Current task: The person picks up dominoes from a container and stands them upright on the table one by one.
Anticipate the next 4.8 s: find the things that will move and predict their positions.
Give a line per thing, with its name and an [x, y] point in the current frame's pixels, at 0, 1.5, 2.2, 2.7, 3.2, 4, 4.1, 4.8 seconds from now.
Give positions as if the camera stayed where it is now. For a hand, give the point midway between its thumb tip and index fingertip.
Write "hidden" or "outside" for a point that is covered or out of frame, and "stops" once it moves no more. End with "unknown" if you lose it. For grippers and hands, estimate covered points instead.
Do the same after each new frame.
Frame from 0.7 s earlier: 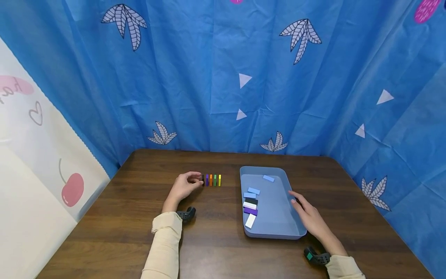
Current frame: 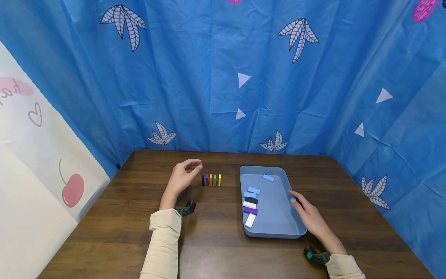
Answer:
left hand: [200, 165] [225, 161] [243, 173] [250, 182] [259, 192] [262, 199] stops

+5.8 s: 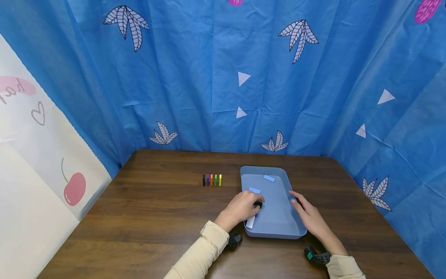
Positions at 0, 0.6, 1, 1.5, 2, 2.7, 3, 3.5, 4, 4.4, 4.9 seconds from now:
black domino: [258, 204] [258, 206] [259, 206] [259, 203] [256, 200] [255, 202] [255, 201] [257, 201] [256, 199] [255, 195] [252, 196]
left hand: [262, 207] [263, 209] [264, 210] [264, 207] [262, 202] [261, 204] [262, 204] [263, 206] [261, 202] [259, 199] [256, 196]

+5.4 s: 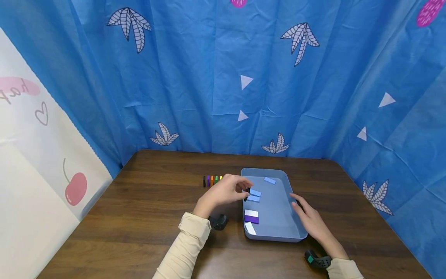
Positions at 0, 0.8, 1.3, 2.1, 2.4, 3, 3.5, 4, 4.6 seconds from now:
black domino: [247, 195] [239, 192] [234, 192] [226, 188] [223, 187] [221, 188] stops
left hand: [250, 193] [241, 191] [236, 190] [226, 188] [223, 185] stops

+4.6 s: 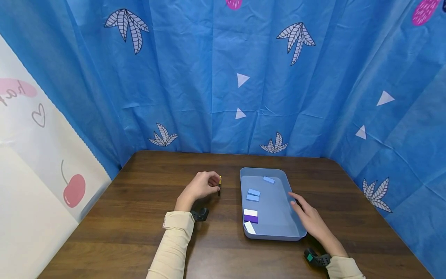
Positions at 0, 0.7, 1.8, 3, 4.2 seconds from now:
left hand: [219, 187] [230, 183] [256, 200] [260, 215] [261, 220]

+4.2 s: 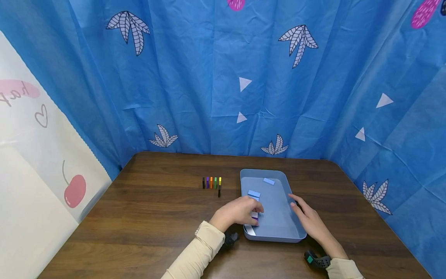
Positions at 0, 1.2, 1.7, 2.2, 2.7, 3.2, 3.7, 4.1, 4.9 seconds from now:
light blue domino: [256, 199] hidden hidden hidden [257, 205] [258, 207] [255, 203] [253, 196] [243, 184]
left hand: [261, 222] [261, 211] [259, 214] [256, 212] [255, 209] [258, 209] [260, 206] [258, 199] [244, 184]

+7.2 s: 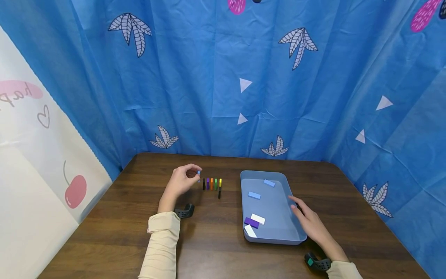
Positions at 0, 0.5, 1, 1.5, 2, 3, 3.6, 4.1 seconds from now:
left hand: [199, 175] [197, 177] [198, 181] [198, 183] [199, 185] [199, 176] [201, 167] [208, 162]

